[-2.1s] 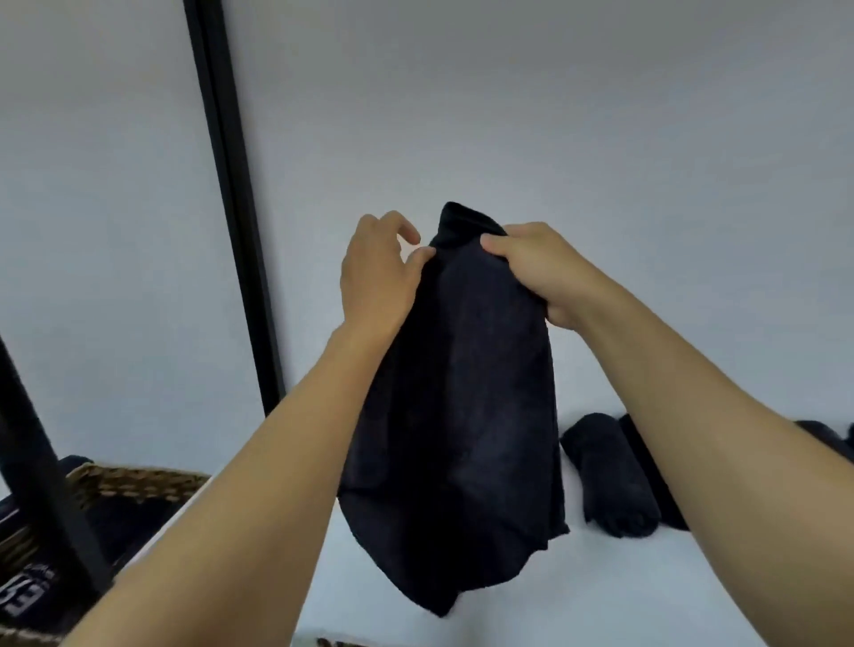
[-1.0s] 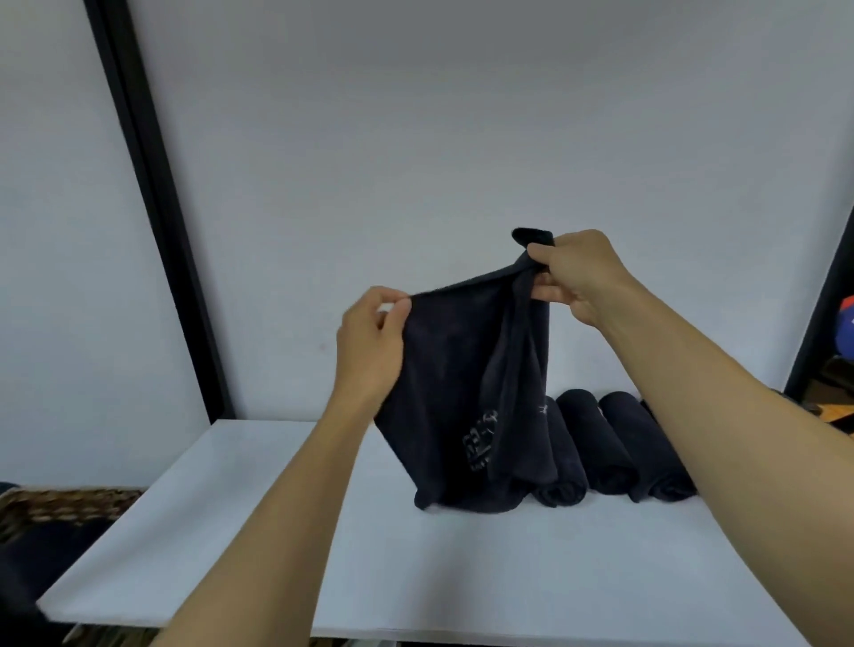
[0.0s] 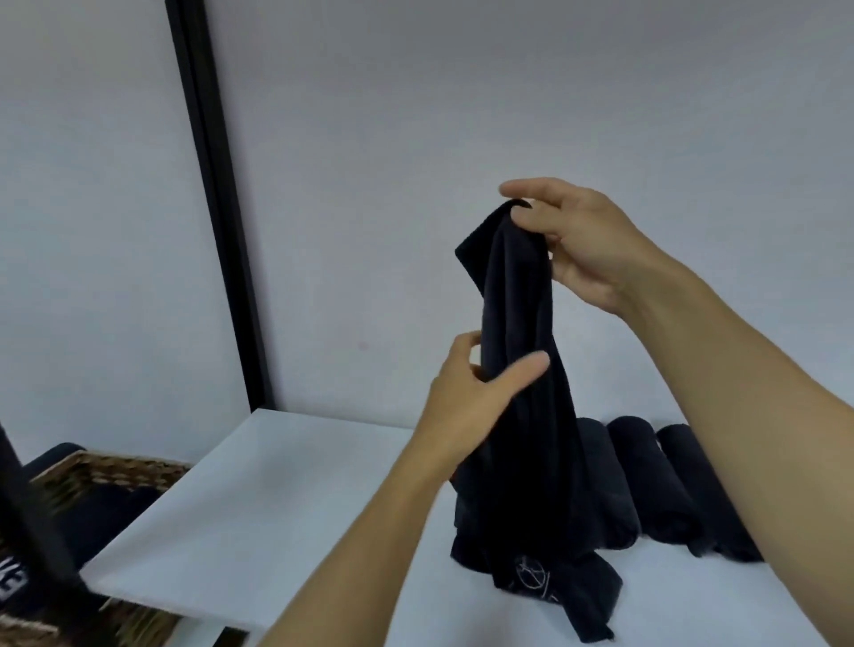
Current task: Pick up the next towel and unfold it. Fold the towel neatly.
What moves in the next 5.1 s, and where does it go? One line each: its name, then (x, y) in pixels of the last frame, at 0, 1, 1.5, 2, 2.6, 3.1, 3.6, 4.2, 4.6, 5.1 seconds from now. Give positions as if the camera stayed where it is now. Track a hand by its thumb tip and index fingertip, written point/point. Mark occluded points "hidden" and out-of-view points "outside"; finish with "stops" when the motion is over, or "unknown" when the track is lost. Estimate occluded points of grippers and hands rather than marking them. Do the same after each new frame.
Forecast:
dark navy towel: (523, 427) (450, 289) (426, 219) (419, 561) (419, 489) (411, 529) (424, 560) (425, 564) (426, 545) (428, 551)
left hand: (539, 356)/(507, 341) (327, 59)/(352, 34) outside (291, 504)/(264, 510) (394, 521)/(386, 468) (318, 616)/(328, 617) (345, 576)/(333, 587) (324, 478)/(315, 467) (346, 420)/(339, 426) (357, 424)/(356, 412)
right hand: (514, 215)/(497, 193) (590, 83)/(574, 66) (641, 47)/(611, 99) (571, 499)/(611, 518) (450, 508)/(449, 476) (498, 596)/(492, 600) (498, 582)/(502, 594) (484, 452)/(491, 449) (495, 416)/(492, 416) (490, 430)/(496, 438)

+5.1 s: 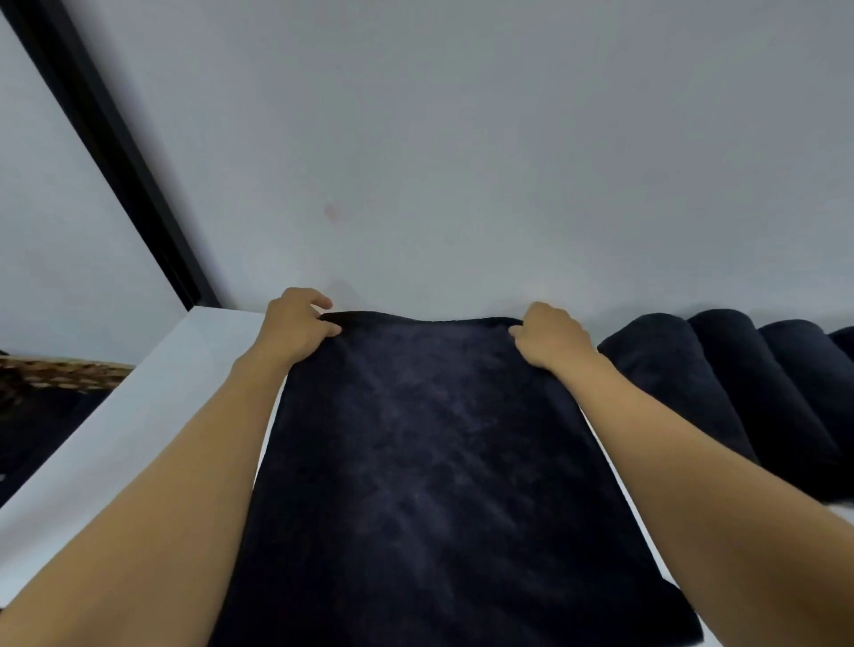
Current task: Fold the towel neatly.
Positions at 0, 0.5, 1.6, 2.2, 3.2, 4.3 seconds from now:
dark navy towel: (440, 480) (426, 478) (425, 494) (421, 488) (378, 559) (398, 419)
left hand: (335, 325)/(332, 308) (294, 302)/(295, 305) (262, 358)/(257, 362) (253, 355)/(250, 359) outside (314, 496)/(301, 415)
right hand: (519, 328)/(528, 339) (520, 335)/(519, 314) (477, 360)/(473, 345) (482, 312)/(475, 307) (632, 628)/outside (456, 355)/(465, 342)

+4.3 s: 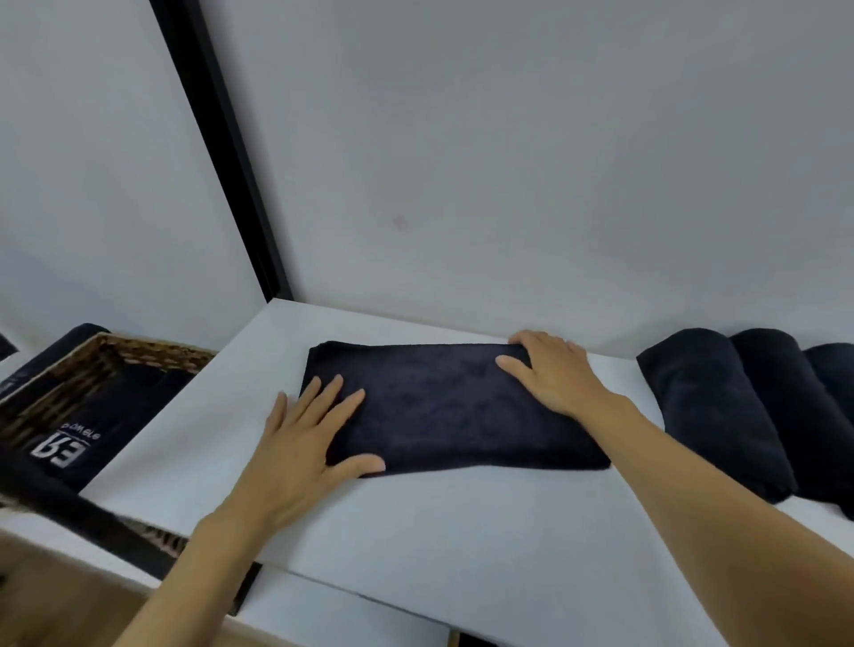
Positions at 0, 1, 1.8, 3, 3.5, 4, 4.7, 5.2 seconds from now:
dark navy towel: (447, 406) (442, 522) (453, 488) (450, 455) (445, 441) (442, 414) (441, 372) (466, 365)
left hand: (377, 456)/(364, 393) (375, 620)/(389, 582) (395, 500)/(390, 501) (429, 535)/(409, 483) (407, 439)/(405, 420) (414, 393)/(412, 396) (417, 342)/(386, 329) (473, 348)/(417, 335)
right hand: (502, 354)/(510, 345) outside/(525, 547) (484, 609)/(474, 554) (482, 461)/(478, 467) (464, 443)/(452, 433) (461, 434)/(457, 402) (456, 355)/(458, 359) (478, 351)/(495, 376)

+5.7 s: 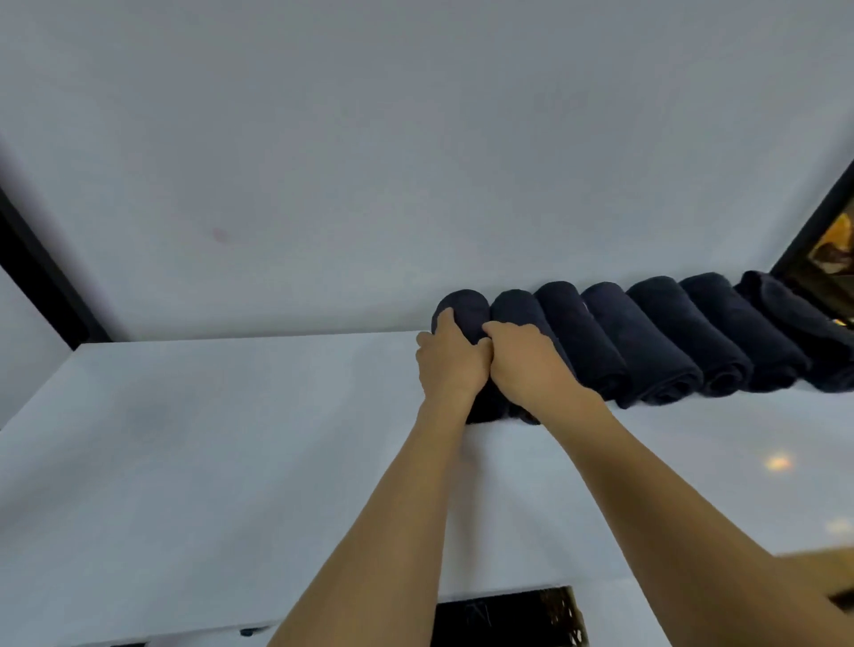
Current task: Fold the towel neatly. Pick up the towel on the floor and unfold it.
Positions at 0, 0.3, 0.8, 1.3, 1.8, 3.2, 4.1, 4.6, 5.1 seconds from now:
dark navy towel: outside outside outside outside outside outside outside (116, 408) (236, 319)
left hand: (487, 331)/(452, 307) (476, 344)/(455, 317) (469, 384)/(467, 350) outside outside outside unknown
right hand: (496, 345)/(487, 345) (493, 356)/(483, 350) (466, 367)/(445, 346) outside outside outside unknown

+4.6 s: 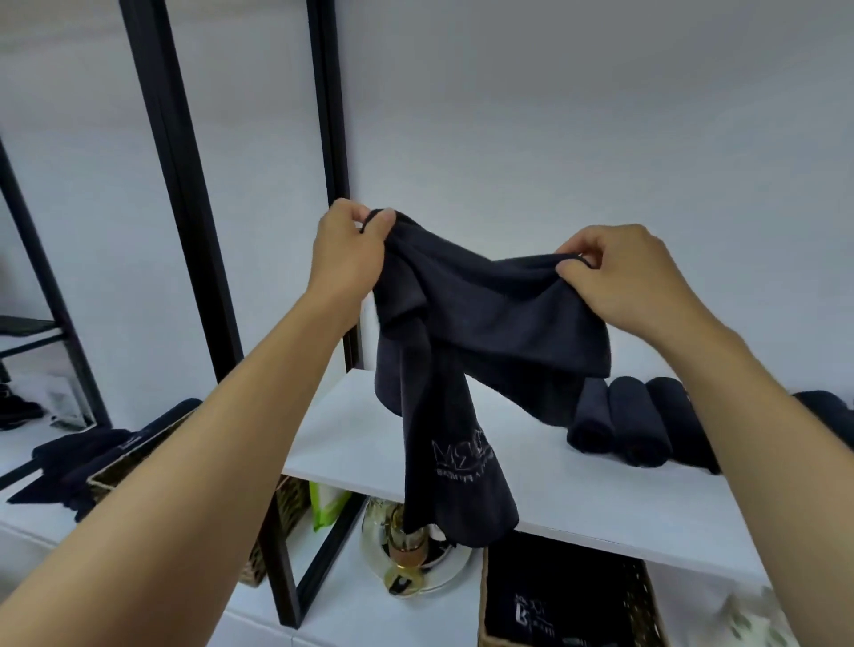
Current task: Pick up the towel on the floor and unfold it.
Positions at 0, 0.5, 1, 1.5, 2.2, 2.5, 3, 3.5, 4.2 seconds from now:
dark navy towel: (456, 350) (469, 330) (472, 328) (488, 290) (469, 264) (473, 224) (474, 216) (433, 378) (452, 416)
left hand: (383, 203)/(377, 220) (450, 221)/(435, 232) (503, 168)/(504, 193) (484, 164)/(482, 180) (401, 138)/(418, 129) (405, 75)/(409, 72) (367, 120)/(358, 148) (361, 271)/(345, 288) (427, 378)/(418, 363)
right hand: (569, 257)/(553, 254) (533, 204)/(526, 220) (485, 168)/(485, 184) (543, 239)/(538, 244) (594, 141)/(582, 145) (601, 62)/(590, 52) (610, 97)/(601, 106) (561, 289)/(567, 292) (507, 379)/(509, 365)

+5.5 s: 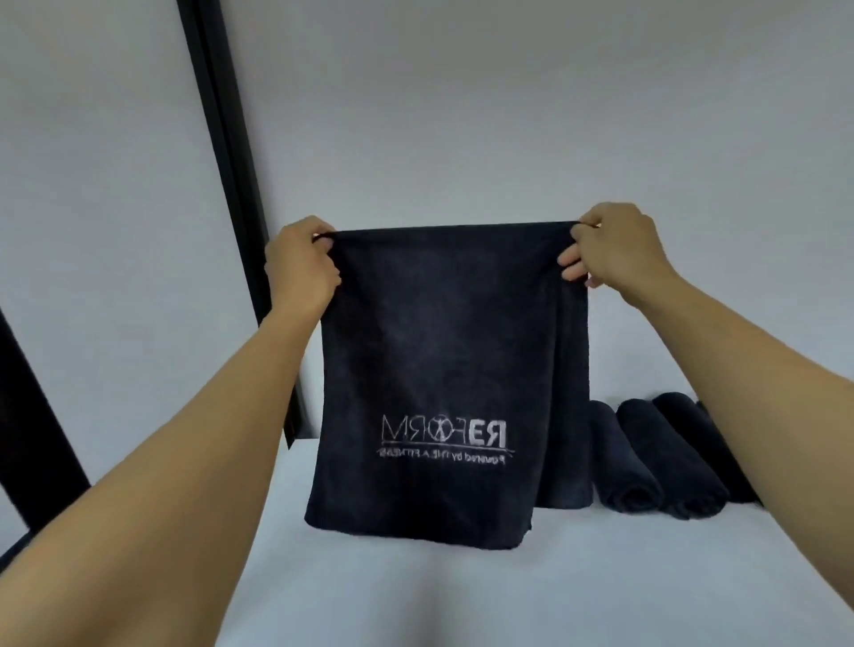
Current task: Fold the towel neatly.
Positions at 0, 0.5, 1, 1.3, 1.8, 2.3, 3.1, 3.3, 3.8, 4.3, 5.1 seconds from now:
dark navy towel: (447, 380) (460, 409) (464, 536) (459, 500) (455, 511) (453, 532) (432, 555) (434, 555) (429, 542) (431, 537) (441, 523)
left hand: (310, 250)/(338, 237) (333, 365)/(346, 363) (332, 491)/(349, 490) (363, 441)/(367, 437) (424, 485)/(413, 458) (334, 506)/(351, 484) outside/(430, 635) outside/(405, 639) (394, 617)/(388, 632) (383, 582)/(377, 573) (389, 558)/(404, 562)
right hand: (584, 233)/(569, 239) (614, 381)/(611, 396) (594, 476)/(602, 489) (558, 433)/(558, 437) (492, 481)/(494, 456) (510, 527)/(542, 522) (498, 597)/(543, 582) (516, 614)/(540, 578) (483, 625)/(467, 605) (489, 570)/(481, 544) (477, 560)/(468, 557)

